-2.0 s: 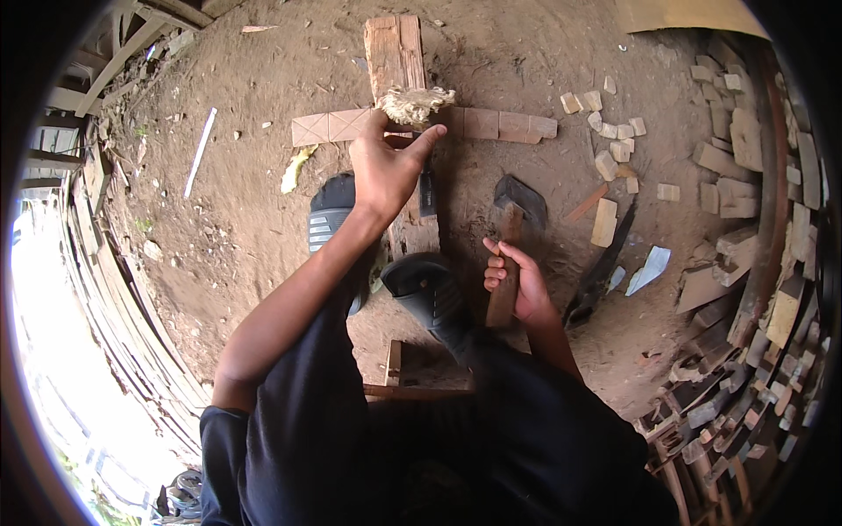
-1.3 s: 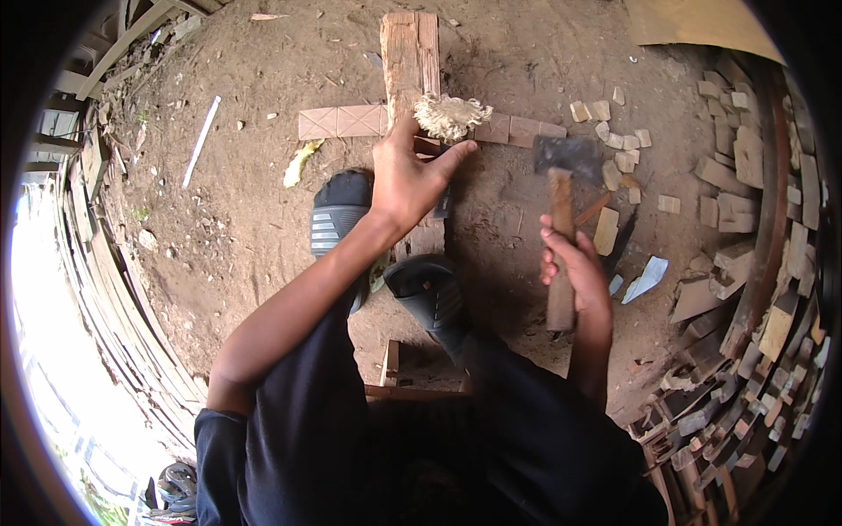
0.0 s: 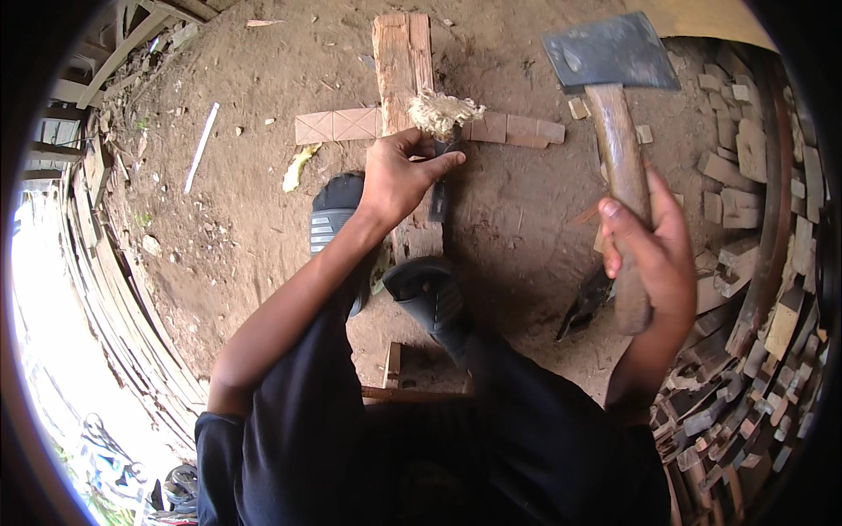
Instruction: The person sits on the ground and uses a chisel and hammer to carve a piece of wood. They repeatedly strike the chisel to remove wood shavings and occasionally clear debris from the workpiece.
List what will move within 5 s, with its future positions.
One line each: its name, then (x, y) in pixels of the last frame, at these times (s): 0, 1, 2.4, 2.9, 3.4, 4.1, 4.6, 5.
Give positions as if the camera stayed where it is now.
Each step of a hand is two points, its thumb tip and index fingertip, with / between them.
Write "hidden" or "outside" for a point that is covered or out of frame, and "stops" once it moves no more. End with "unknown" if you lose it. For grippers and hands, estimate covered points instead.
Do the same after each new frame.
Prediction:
chisel with frayed handle top: (442, 149) (431, 147) (394, 127) (398, 132) (403, 140) stops
hatchet with wooden handle: (621, 158) (553, 123) (607, 67) (549, 67) (543, 76) (533, 104) (534, 127) (523, 120)
left hand: (455, 158)/(432, 155) (445, 155)/(425, 150) (409, 131)/(387, 136) (413, 135)/(391, 146) (418, 143)/(399, 146) (424, 154)/(400, 155) (422, 152)/(402, 155) (418, 148)/(398, 150)
right hand: (606, 197)/(606, 156) (559, 162)/(547, 100) (587, 68)/(572, 7) (534, 84)/(519, 14) (542, 110)/(537, 37) (539, 130)/(514, 59) (546, 160)/(527, 85) (523, 139)/(508, 74)

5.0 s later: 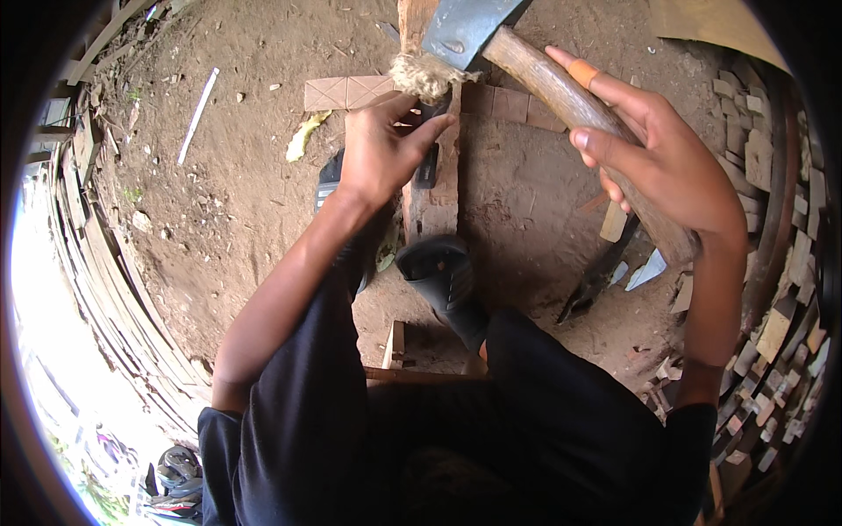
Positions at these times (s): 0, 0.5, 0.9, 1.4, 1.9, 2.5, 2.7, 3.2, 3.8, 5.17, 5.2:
hatchet with wooden handle: (574, 105) (572, 100) (562, 111) (629, 89) (628, 99) (580, 108) (610, 84) (590, 75) (563, 82) (578, 87) (587, 77)
left hand: (447, 121)/(422, 121) (449, 118)/(422, 122) (448, 128)/(425, 125) (455, 129)/(425, 133) (463, 129)/(429, 132) (456, 120)/(424, 122) (456, 114)/(429, 116) (459, 113)/(434, 110) (462, 116)/(437, 106) (458, 117)/(432, 112) (459, 117)/(432, 113)
right hand: (576, 125)/(559, 57) (578, 124)/(558, 59) (566, 133)/(544, 68) (618, 101)/(600, 26) (621, 129)/(606, 55) (583, 135)/(567, 70) (597, 97)/(587, 34) (576, 96)/(567, 32) (571, 108)/(543, 48) (580, 104)/(562, 43) (584, 99)/(569, 39)

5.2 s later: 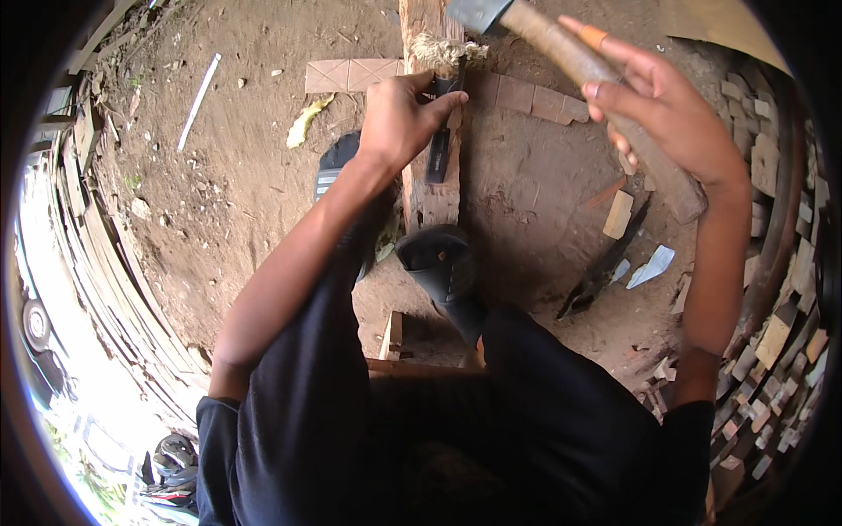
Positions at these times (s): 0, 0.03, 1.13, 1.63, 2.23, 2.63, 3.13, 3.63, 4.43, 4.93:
chisel with frayed handle top: (445, 97) (445, 98) (440, 96) (437, 98) (435, 97) (429, 106) (440, 99) (442, 106) stops
hatchet with wooden handle: (585, 72) (595, 63) (560, 72) (548, 76) (560, 71) (541, 77) (626, 62) (622, 67) (604, 61) (594, 60)
left hand: (463, 101)/(437, 96) (463, 101)/(437, 97) (460, 92)/(433, 95) (456, 96)/(430, 93) (449, 93)/(424, 91) (444, 99)/(419, 98) (458, 100)/(430, 95) (459, 107)/(431, 100) stops
right hand: (587, 89)/(570, 29) (592, 84)/(577, 25) (555, 87)/(536, 28) (547, 88)/(530, 26) (553, 88)/(536, 29) (538, 98)/(512, 39) (609, 61)/(602, 9) (603, 62)/(600, 12) (569, 58)/(568, 0) (553, 43)/outside

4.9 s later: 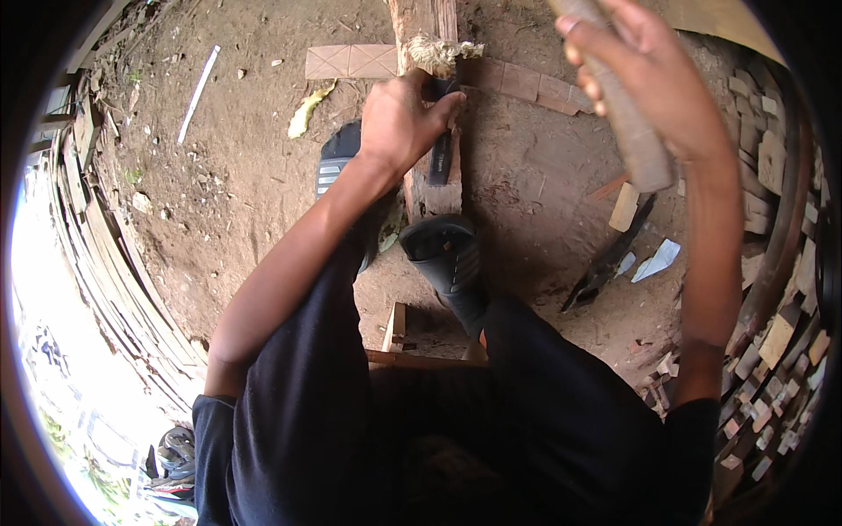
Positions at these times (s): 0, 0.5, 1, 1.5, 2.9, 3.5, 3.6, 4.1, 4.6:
chisel with frayed handle top: (445, 100) (438, 103) (447, 82) (403, 79) (459, 96) stops
hatchet with wooden handle: (605, 55) (632, 49) (606, 71) (571, 120) (605, 109) (647, 61) (634, 59) (603, 79) (583, 88)
left hand: (459, 99)/(430, 94) (452, 101)/(426, 98) (461, 85)/(426, 73) (421, 83)/(400, 84) (472, 101)/(449, 103) (479, 105)/(446, 97) (481, 102)/(450, 97) (480, 96)/(450, 90) (476, 95)/(446, 88)
right hand: (565, 36)/outside (561, 7)/outside (610, 79)/(595, 30) (565, 129)/(565, 97) (589, 111)/(605, 85) (607, 71)/outside (596, 81)/(604, 1) (587, 94)/(582, 24) (571, 93)/(558, 27)

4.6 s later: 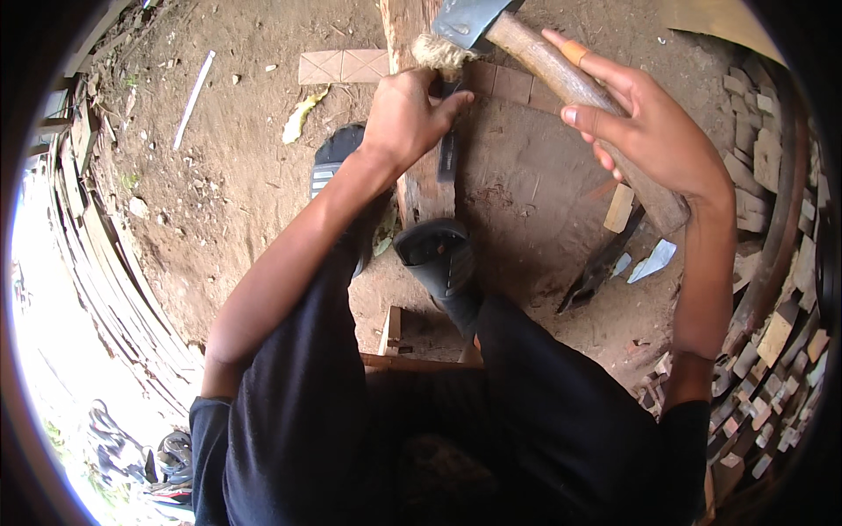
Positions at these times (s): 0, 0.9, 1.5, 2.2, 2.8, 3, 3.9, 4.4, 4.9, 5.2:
chisel with frayed handle top: (450, 96) (450, 95) (447, 100) (450, 97) (450, 102) (445, 103) (444, 112) (419, 81) (408, 99) (403, 107)
hatchet with wooden handle: (574, 87) (601, 76) (568, 92) (607, 80) (599, 80) (570, 93) (556, 109) (622, 113) (545, 222) (542, 224)
left hand: (467, 96)/(438, 89) (471, 97)/(439, 89) (467, 99)/(436, 96) (469, 99)/(437, 96) (467, 100)/(441, 92) (464, 99)/(434, 95) (462, 119)/(433, 116) (434, 88)/(408, 93) (413, 109)/(385, 117) (422, 116)/(384, 117)
right hand: (561, 92)/(548, 26) (563, 61)/(567, 2) (556, 113)/(538, 49) (580, 75)/(582, 13) (567, 75)/(572, 14) (557, 114)/(547, 54) (551, 128)/(537, 58) (614, 129)/(621, 73) (541, 224)/(523, 213) (538, 212)/(516, 206)

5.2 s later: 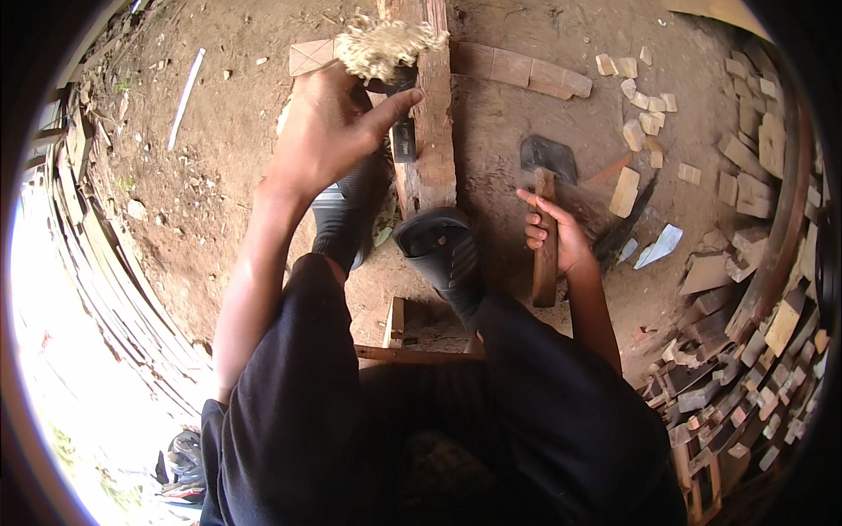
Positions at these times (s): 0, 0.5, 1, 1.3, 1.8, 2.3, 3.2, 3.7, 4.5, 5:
chisel with frayed handle top: (396, 92) (362, 102) (357, 142) (359, 135) (387, 84) (384, 111) (389, 107) (374, 61) (440, 14) (439, 13)
hatchet with wooden handle: (546, 210) (539, 209) (527, 199) (527, 199) (527, 199) (527, 199) (527, 199) (529, 197) (555, 197) (644, 4)
thick rough wooden beam: (421, 79) (421, 79) (414, 72) (411, 73) (450, 58) (450, 63) (453, 61) stops
left hand: (416, 100)/(376, 103) (398, 77)/(397, 96) (411, 115)/(372, 135) (411, 113)/(380, 131) (437, 63)/(418, 76) (429, 113)/(401, 116) (435, 112)/(401, 114) (423, 19)/(416, 38) outside/(460, 16) outside/(460, 15)
right hand: (541, 198)/(519, 192) (532, 196)/(509, 193) (478, 171)/(511, 137) (429, 144)/(447, 118) (456, 96)/(485, 84) (459, 91)/(494, 81) (493, 171)/(536, 135) (506, 213)/(534, 198) (532, 196)/(532, 183) outside

